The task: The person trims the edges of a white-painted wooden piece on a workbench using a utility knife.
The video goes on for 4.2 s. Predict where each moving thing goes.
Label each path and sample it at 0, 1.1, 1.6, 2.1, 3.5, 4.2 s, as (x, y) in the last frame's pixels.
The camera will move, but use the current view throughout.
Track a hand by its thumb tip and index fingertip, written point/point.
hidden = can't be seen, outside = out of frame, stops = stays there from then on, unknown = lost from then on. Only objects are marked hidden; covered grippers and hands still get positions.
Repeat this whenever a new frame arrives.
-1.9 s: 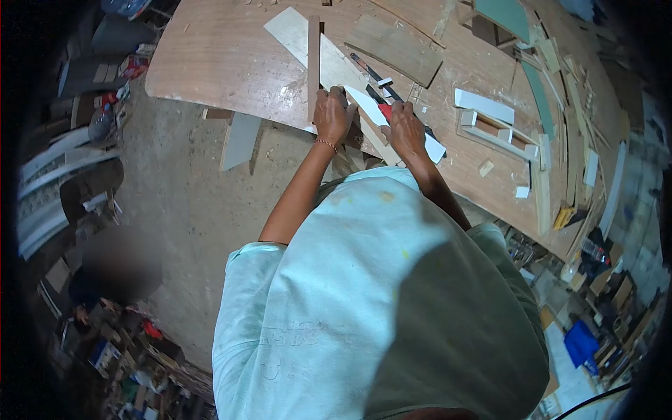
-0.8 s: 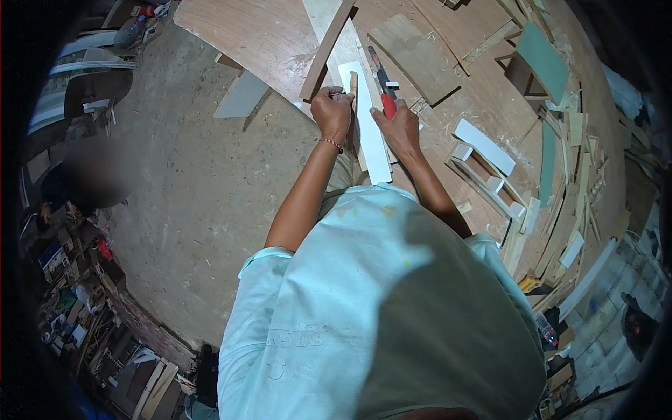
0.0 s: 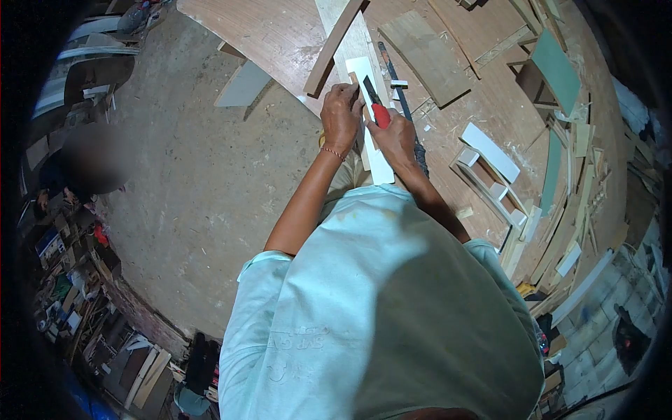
red utility knife: (380, 112) (379, 111) (378, 111) (400, 112) (375, 130) (397, 126)
right hand: (368, 122)/(381, 114) (367, 120)/(378, 117) (365, 121)/(377, 115) (380, 111)/(386, 117) (366, 140)/(384, 133) (380, 133)/(392, 133)

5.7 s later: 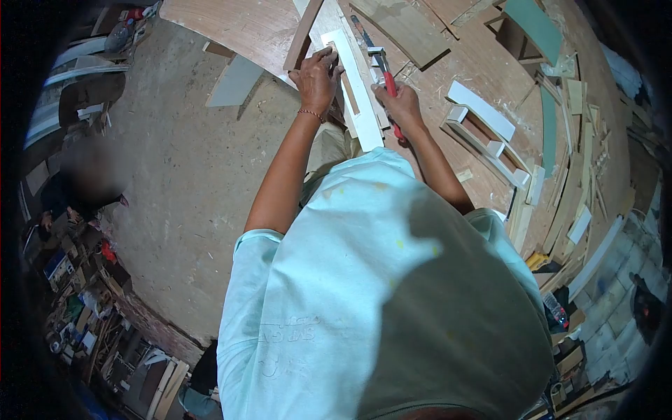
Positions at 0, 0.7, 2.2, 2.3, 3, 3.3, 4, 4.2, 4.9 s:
red utility knife: (392, 88) (378, 90) (351, 62) (349, 60) (355, 81) (359, 70) (350, 60) (352, 63) (359, 92)
left hand: (340, 70)/(335, 56) (337, 67)/(337, 54) (327, 66)/(334, 55) (327, 66)/(334, 56) (327, 60)/(333, 53) (327, 63)/(331, 55) (327, 64)/(330, 59) (326, 65)/(332, 54) (327, 60)/(328, 58)
right hand: (372, 90)/(384, 95) (370, 95)/(379, 98) (345, 65)/(354, 62) (344, 65)/(352, 63) (349, 80)/(360, 79) (350, 69)/(364, 72) (339, 65)/(351, 66) (344, 69)/(353, 70) (352, 93)/(364, 92)

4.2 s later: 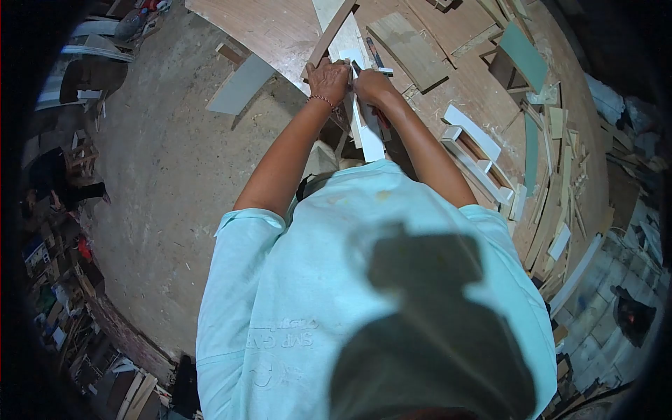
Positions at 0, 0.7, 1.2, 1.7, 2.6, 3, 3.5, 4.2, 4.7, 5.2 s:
red utility knife: (363, 80) (368, 106) (371, 117) (371, 116) (372, 114) (379, 110) (386, 118) (373, 123) (374, 110) (371, 100)
long white-painted strip: (363, 106) (363, 106) (363, 106) (363, 106) (363, 106) (363, 106) (363, 106) (365, 107) (361, 97) (359, 88)
thin light wooden stick: (355, 93) (354, 93) (354, 95) (354, 96) (356, 94) (356, 95) (355, 95) (357, 96) (354, 86) (351, 78)
left hand: (341, 79)/(347, 69) (343, 74)/(343, 72) (341, 77)/(345, 70) (345, 85)/(346, 75) (352, 102)/(348, 69) (345, 90)/(350, 73) (353, 102)/(349, 71) (350, 97)/(350, 73) (341, 80)/(348, 64) (335, 68)/(344, 58)
right hand: (356, 85)/(363, 86) (362, 106)/(372, 107) (367, 117)/(374, 119) (369, 116)/(374, 118) (368, 116)/(377, 118) (374, 117)/(382, 117) (372, 131)/(390, 121) (362, 143)/(385, 127) (362, 133)/(386, 116) (360, 121)/(383, 106)

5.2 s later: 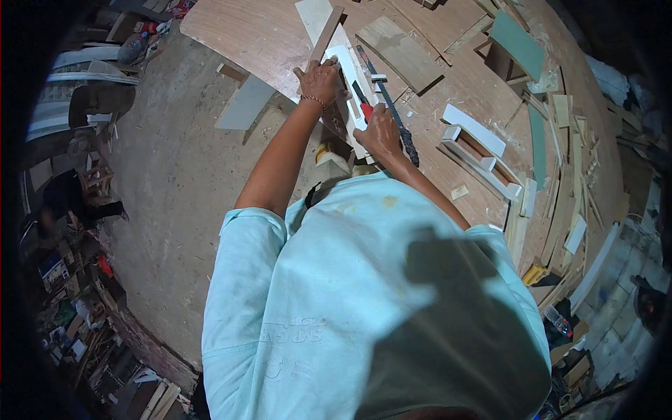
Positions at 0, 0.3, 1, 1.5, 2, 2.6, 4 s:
red utility knife: (366, 108) (371, 104) (365, 99) (361, 98) (366, 119) (371, 130) (362, 102)
right hand: (358, 130)/(378, 113) (365, 111)/(380, 108) (366, 102)/(373, 109) (357, 103)/(365, 104) (365, 122)/(374, 126) (369, 131)/(378, 134) (356, 102)/(364, 108)

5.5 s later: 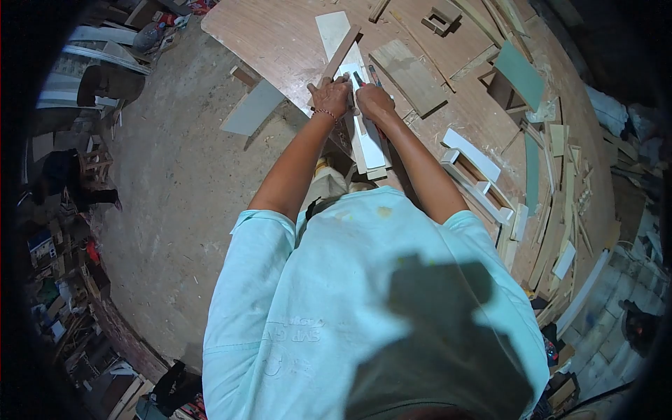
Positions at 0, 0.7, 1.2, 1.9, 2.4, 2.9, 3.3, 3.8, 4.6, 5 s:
red utility knife: (365, 91) (361, 89) (364, 102) (371, 131) (375, 141) (379, 152) (392, 160) (386, 153) (389, 142) (404, 138)
long white-painted strip: (364, 114) (364, 114) (364, 114) (364, 114) (364, 114) (364, 114) (364, 114) (364, 111) (361, 100) (357, 97)
thin light wooden stick: (355, 104) (355, 106) (355, 106) (356, 107) (356, 105) (356, 106) (349, 114) (349, 112) (346, 117) (372, 119)
left hand: (344, 95)/(349, 85) (343, 99)/(348, 87) (342, 94)/(349, 85) (342, 93)/(347, 84) (340, 92)/(347, 83) (344, 95)/(345, 87) (347, 121)/(343, 96) (359, 126)/(340, 115) (350, 130)/(341, 126) (358, 138)/(356, 132)
right hand: (360, 91)/(365, 96) (357, 95)/(360, 94) (360, 105)/(366, 109) (366, 128)/(373, 134) (372, 141)/(376, 148) (375, 151)/(378, 154) (376, 173)/(397, 158) (371, 166)/(389, 153) (375, 154)/(391, 142) (388, 131)/(395, 143)

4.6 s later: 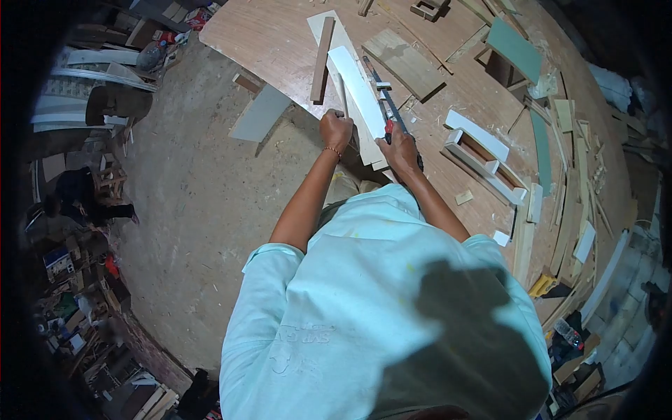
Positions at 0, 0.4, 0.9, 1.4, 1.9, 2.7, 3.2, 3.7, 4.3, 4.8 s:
red utility knife: (390, 128) (403, 122) (411, 110) (402, 120) (390, 119) (374, 92) (366, 80) (375, 90) stops
long white-painted strip: (360, 92) (357, 91) (357, 91) (362, 96) (361, 93) (360, 89) (351, 83) stops
thin light wooden stick: (345, 108) (370, 106) (391, 104) (375, 117) (372, 124) (341, 103) (344, 104) (343, 100) (343, 98) (348, 95)
left hand: (350, 121)/(341, 117) (358, 126)/(355, 120) (367, 115)/(369, 107) (343, 77)/(352, 65) (343, 86)/(346, 81) (334, 113)/(334, 113) (339, 114)/(339, 115) (340, 104)/(338, 103) (343, 102)/(340, 102) (346, 99)/(341, 98)
right hand: (377, 141)/(392, 128) (386, 116)/(395, 128) (399, 100)/(403, 105) (395, 109)/(396, 115) (376, 118)/(380, 121) (360, 97)/(373, 97) (355, 92)/(366, 89) (363, 100)/(375, 97) stops

